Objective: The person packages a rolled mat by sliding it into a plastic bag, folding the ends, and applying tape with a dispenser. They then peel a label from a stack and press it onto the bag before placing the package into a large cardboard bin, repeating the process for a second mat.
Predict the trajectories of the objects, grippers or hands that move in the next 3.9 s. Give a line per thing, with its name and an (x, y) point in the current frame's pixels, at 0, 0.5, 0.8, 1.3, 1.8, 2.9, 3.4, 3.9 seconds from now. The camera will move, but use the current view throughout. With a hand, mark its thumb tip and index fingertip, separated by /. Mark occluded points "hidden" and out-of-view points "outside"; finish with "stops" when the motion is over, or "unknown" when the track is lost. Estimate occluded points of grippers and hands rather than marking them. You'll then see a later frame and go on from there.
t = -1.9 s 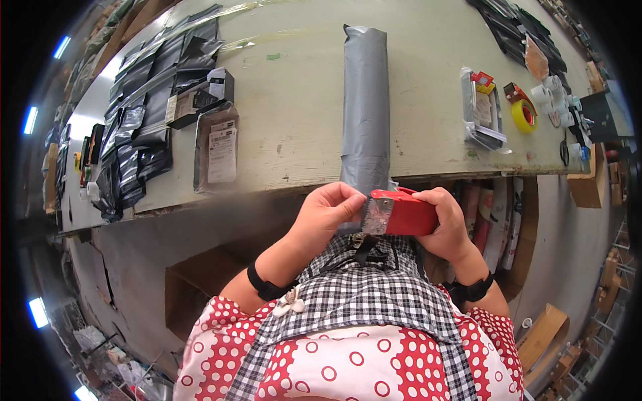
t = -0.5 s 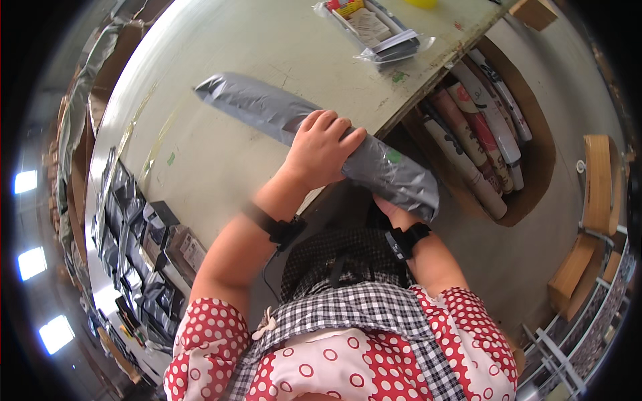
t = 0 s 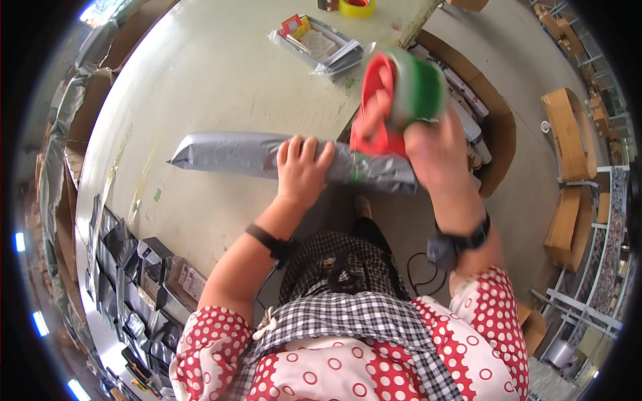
gray bagged mat package: (293, 158) (289, 167) (272, 173) (226, 191) (227, 184) (221, 188) stops
red dispenser with green tape: (399, 100) (382, 104) (397, 27) (362, 23) stops
white shipping label: (191, 279) (191, 279) (191, 279) (191, 279) (200, 286) (194, 289) (213, 261) (218, 244)
left hand: (321, 177)/(329, 144) (349, 208)/(357, 163) (350, 216)/(360, 189) (256, 269)/(230, 252) (228, 290)/(217, 295) (224, 294)/(219, 293) (234, 304)/(213, 299) (244, 282)/(245, 280)
right hand: (376, 144)/(374, 105) (373, 132)/(371, 110) (395, 50)/(395, 39) (333, 154)/(323, 142) (278, 230)/(260, 225) (211, 283)/(214, 281) (215, 257)/(202, 242) (219, 237)/(199, 214)

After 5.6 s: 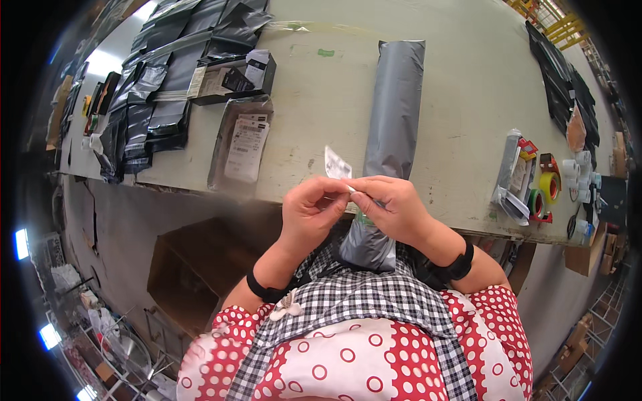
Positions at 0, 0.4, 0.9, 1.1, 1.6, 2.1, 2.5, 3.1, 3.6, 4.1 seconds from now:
gray bagged mat package: (390, 150) (390, 150) (390, 150) (390, 150) (393, 137) (396, 138) (394, 134) outside hidden hidden
white shipping label: (338, 168) (347, 152) (372, 155) (409, 97) (387, 113) (396, 124) (390, 125) hidden hidden hidden
label backing paper: hidden hidden (338, 179) (269, 243) hidden hidden hidden hidden hidden hidden
left hand: (345, 197)/(346, 188) (347, 190)/(349, 183) (323, 205)/(323, 203) (246, 258)/(244, 257) (384, 180)/(390, 147) (384, 203)/(360, 163) (367, 261)/(372, 228) (430, 85)/(437, 67) (400, 208)/(431, 188) (425, 205)/(461, 187)
right hand: (350, 208)/(345, 182) (357, 195)/(350, 178) (402, 146)/(393, 151) (435, 110)/(424, 106) (373, 150)/(363, 121) (396, 192)/(416, 158) (366, 181)/(382, 139) (446, 76)/(438, 55) (414, 254)/(408, 252) (448, 289)/(462, 298)

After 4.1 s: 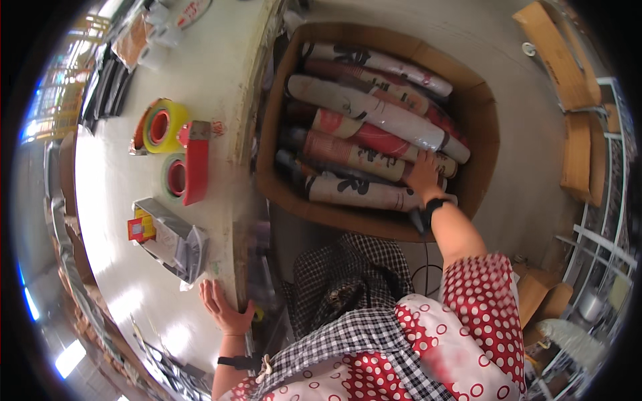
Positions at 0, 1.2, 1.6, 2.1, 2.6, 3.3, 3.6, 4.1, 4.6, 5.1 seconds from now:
rolled floral mat: (379, 113) (241, 385) (196, 331) (198, 335) (214, 358) (188, 361) (195, 349) (192, 361) (181, 335) (172, 303)
left hand: (247, 301)/(215, 280) (275, 317)/(243, 298) (209, 328)/(218, 314) (235, 338)/(232, 333) (189, 357)/(190, 361) (264, 370)/(249, 371) (259, 362)/(238, 364) (253, 373)/(242, 362) (263, 395)/(257, 387) (237, 395)/(232, 394)
right hand: (404, 174)/(423, 147) (375, 377)/(380, 326) (272, 330)/(270, 323) (249, 310)/(228, 294) (292, 310)/(268, 325) (224, 349)/(210, 340) (263, 349)/(253, 338) (252, 371)/(240, 364) (238, 341)/(199, 333) (211, 312)/(175, 299)

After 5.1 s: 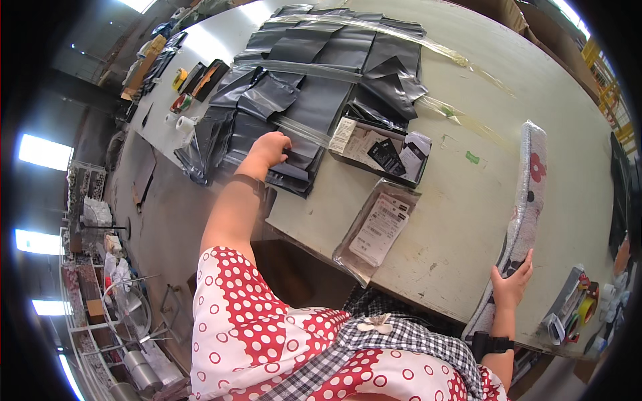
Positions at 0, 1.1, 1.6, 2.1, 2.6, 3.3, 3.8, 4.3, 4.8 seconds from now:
rolled floral mat: (524, 226) (515, 227) (519, 280) (497, 330) (462, 329) (472, 317) (466, 253) (454, 236) (450, 268)
long gray plastic bag: (286, 110) (263, 112) (524, 56) (538, 160) (523, 168) (521, 149) (507, 93) (508, 105) (529, 190)
left hand: (283, 157)/(286, 148) (190, 70)/(189, 72) (570, 53)/(564, 27) (491, 219)/(502, 206) (483, 216)/(484, 214) (475, 222)/(477, 202) (475, 171)/(468, 161) (462, 167)/(462, 167) (433, 277)/(433, 269)
right hand: (499, 270)/(533, 249) (494, 264)/(534, 246) (513, 329)/(530, 295) (486, 378)/(495, 350) (464, 381)/(474, 352) (469, 370)/(478, 344) (482, 279)/(491, 252) (504, 183)/(504, 183) (494, 307)/(494, 304)

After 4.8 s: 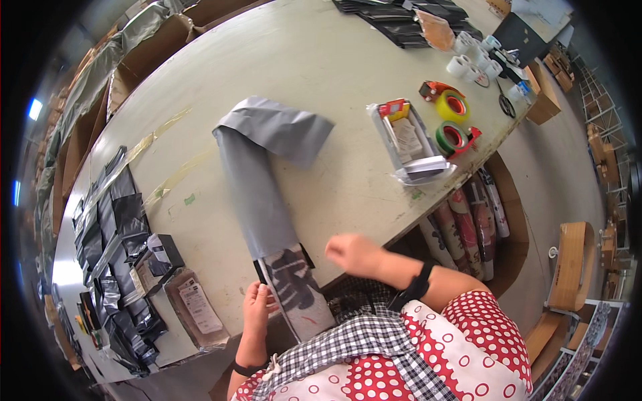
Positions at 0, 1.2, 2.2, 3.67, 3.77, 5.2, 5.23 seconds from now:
rolled floral mat: (283, 263) (283, 253) (300, 275) hidden hidden hidden hidden
long gray plastic bag: (244, 155) (206, 176) (203, 180) (226, 204) (229, 207) (228, 211) (228, 212)
left hand: (269, 289)/(269, 281) (258, 255)/(235, 247) (259, 250)/(253, 246) (288, 299)/(285, 298) (288, 298)/(285, 295) (269, 290)/(267, 289) (272, 293)/(269, 291)
right hand: (333, 248)/(334, 245) (408, 128)/(415, 130) (279, 252)/(280, 234) (298, 294)/(290, 286) (288, 295)/(282, 288) (307, 259)/(310, 258) (309, 260)/(312, 259)

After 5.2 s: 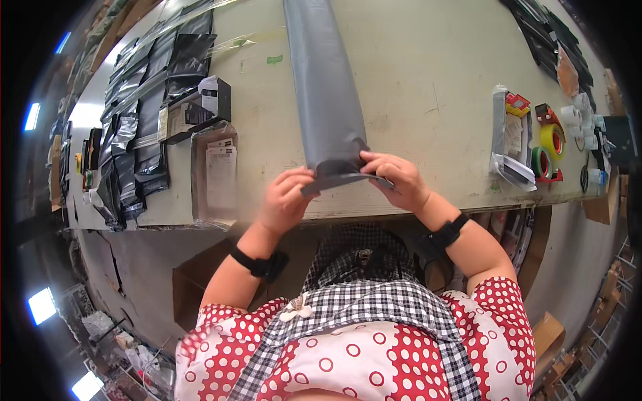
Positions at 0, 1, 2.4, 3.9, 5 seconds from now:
long gray plastic bag: (325, 80) (342, 146) (336, 125) stops
white shipping label: (221, 170) (221, 170) (221, 170) (350, 165) (319, 162)
left hand: (314, 191)/(314, 186) (339, 268)/(328, 270) (246, 192)/(234, 182) (309, 214)/(309, 212) (326, 205)/(321, 201)
right hand: (373, 177)/(378, 177) (384, 251)/(397, 243) (391, 228)/(395, 236) (337, 179)/(331, 165) (333, 207)/(326, 196)

